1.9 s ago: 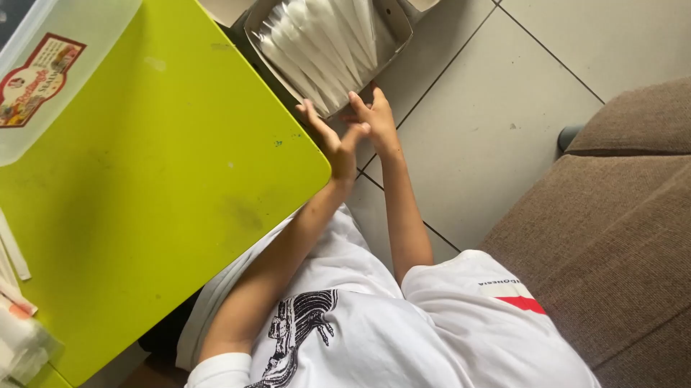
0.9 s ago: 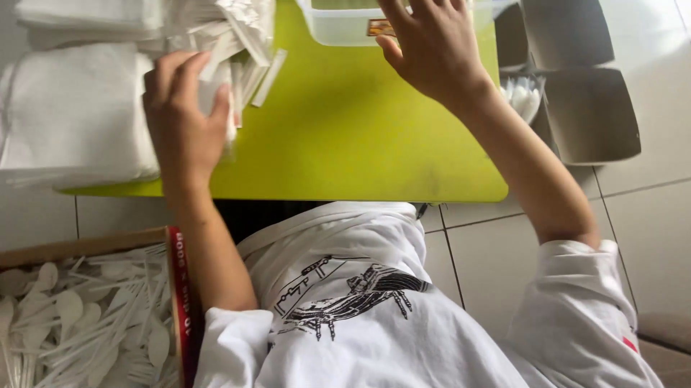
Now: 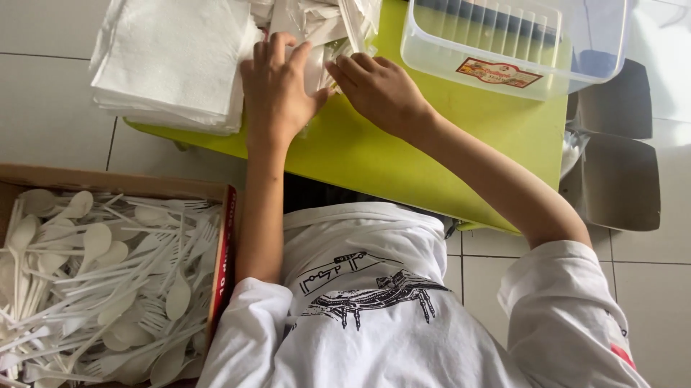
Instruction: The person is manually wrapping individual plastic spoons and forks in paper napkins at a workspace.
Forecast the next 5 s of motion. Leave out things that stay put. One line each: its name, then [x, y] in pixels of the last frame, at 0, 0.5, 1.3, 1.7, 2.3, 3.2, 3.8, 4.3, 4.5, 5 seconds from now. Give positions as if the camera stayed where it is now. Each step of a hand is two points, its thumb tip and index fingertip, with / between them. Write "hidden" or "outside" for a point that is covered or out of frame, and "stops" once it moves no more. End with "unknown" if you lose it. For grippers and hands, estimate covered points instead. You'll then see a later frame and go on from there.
white paper napkin: hidden hidden hidden hidden hidden [174, 45] [170, 49] [358, 86] [404, 135] [388, 138]
thin white paper packet: [347, 85] [336, 97] [326, 94] hidden hidden hidden hidden hidden hidden hidden
left hand: [329, 86]/[305, 45] [305, 71]/[306, 42] [295, 36]/[288, 17] [288, 35]/[278, 10] [303, 44]/[300, 14] [237, 88]/[206, 67] [210, 75]/[211, 69] [356, 145]/[361, 131] [389, 178]/[388, 165] [333, 129]/[327, 110]
right hand: [348, 82]/[331, 65] [352, 86]/[339, 75] [332, 77]/[334, 74] [343, 10]/outside [338, 58]/[318, 17] [271, 100]/[256, 78] [258, 63]/[239, 57] [388, 114]/[386, 113] [432, 187]/[425, 166] [393, 184]/[400, 150]

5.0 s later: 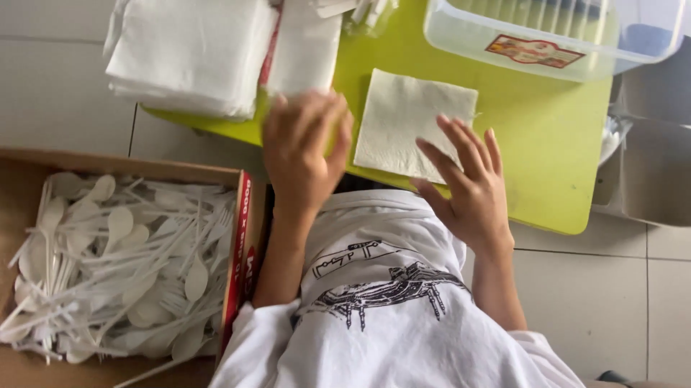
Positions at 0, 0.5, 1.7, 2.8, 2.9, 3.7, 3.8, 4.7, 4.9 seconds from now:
white paper napkin: [413, 125] [413, 125] [413, 125] [413, 125] [413, 125] [413, 125] [419, 130] [401, 134] [401, 134]
white paper napkin: hidden [195, 44] [223, 36] [471, 92] [498, 105] [513, 154] [512, 157] [526, 147] [526, 147]
left hand: [346, 122]/[340, 102] [236, 49]/[201, 46] [136, 40]/[131, 44] [468, 171]/[471, 173] [488, 180]/[492, 180] [501, 211]/[509, 192] [461, 194]/[460, 163] unknown
right hand: [409, 180]/[417, 144] [279, 160]/[268, 147] [282, 163]/[270, 152] [513, 189]/[520, 112] [516, 190]/[549, 129] [530, 210]/[528, 190] [524, 209]/[520, 190] [167, 246]/[177, 234] [35, 273]/[33, 273]

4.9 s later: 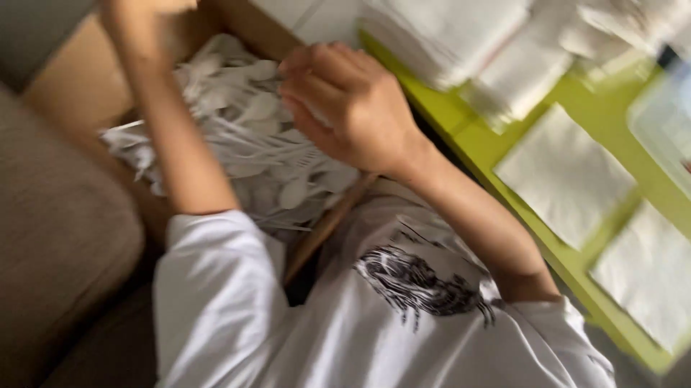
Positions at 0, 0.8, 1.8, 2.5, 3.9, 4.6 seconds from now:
bunch of white plastic spoons: hidden [242, 46] [164, 35] [202, 29] [191, 52] [175, 51]
left hand: outside/[166, 12] [230, 45]/[207, 71] [187, 67]/[168, 54] [232, 60]/[209, 16] [192, 72]/[187, 77] [186, 67]/[188, 51]
right hand: [290, 91]/[289, 89] [236, 46]/[226, 43] [265, 72]/[245, 69] [224, 33]/[220, 31] [230, 72]/[227, 53] [213, 66]/outside

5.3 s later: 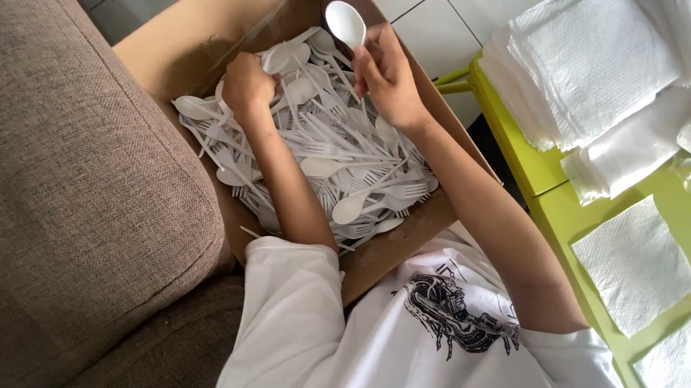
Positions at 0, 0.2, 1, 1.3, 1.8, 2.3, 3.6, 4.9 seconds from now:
bunch of white plastic spoons: [275, 61] [270, 63] [262, 34] [342, 38] [359, 41] [347, 29] [361, 41] [381, 15]
left hand: [274, 83]/[270, 82] [260, 84]/[260, 82] [244, 60]/[235, 56] [340, 67]/[333, 50] [365, 71]/[357, 49] [362, 58]/[356, 49] [375, 79]/[362, 61] [372, 2]/outside
right hand: [359, 48]/[361, 54] [360, 47]/[365, 55] [350, 52]/[353, 67] [344, 57]/[338, 57] [366, 44]/[352, 54] [359, 45]/[351, 27] [371, 45]/[352, 47] [372, 40]/[359, 9]

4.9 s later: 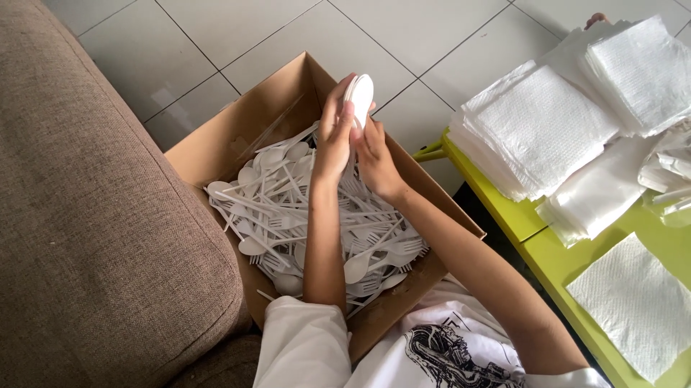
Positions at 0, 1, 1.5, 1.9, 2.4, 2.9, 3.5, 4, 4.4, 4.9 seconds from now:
bunch of white plastic spoons: [358, 110] [325, 136] [348, 114] [340, 120] [333, 135] [326, 141] [344, 117] [331, 134] [341, 125] [345, 128]
left hand: [349, 103]/[354, 78] [302, 94]/[322, 93] [319, 166]/[327, 151] [297, 101]/[292, 103] [311, 108]/[301, 110] [301, 92]/[321, 110] [313, 185]/[315, 169] [298, 103]/[294, 108] [312, 97]/[341, 85] [324, 87]/[343, 97]
right hand: [353, 127]/[342, 107] [332, 145]/[332, 162] [356, 133]/[348, 143] [338, 146]/[333, 136] [330, 156]/[326, 167] [327, 155]/[340, 172] [346, 135]/[348, 155] [333, 151]/[344, 166] [339, 145]/[351, 166] [341, 143]/[348, 167]

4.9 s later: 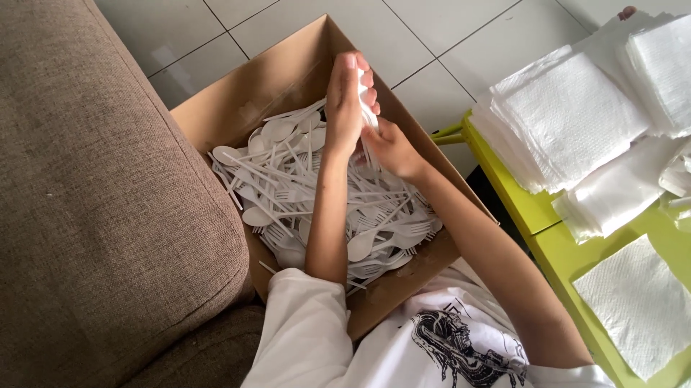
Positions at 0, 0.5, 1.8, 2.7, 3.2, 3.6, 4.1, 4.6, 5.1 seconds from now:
bunch of white plastic spoons: [366, 108] [366, 99] [367, 101] [363, 114] [379, 125] [407, 127] [425, 138] [559, 223] outside
left hand: [350, 59]/[369, 73] [287, 118]/[284, 120] [353, 69]/[375, 63] [356, 73]/[354, 75] [365, 63]/[370, 87] [392, 58]/[413, 90] [410, 73]/[429, 109] [557, 220]/[577, 201] [681, 286]/[673, 264]
right hand: [359, 123]/[364, 150] [364, 117]/[368, 143] [364, 122]/[374, 146] [359, 128]/[361, 154] [378, 139]/[379, 148] [418, 159]/[412, 121] [428, 159]/[421, 136] [610, 259]/[573, 237] outside

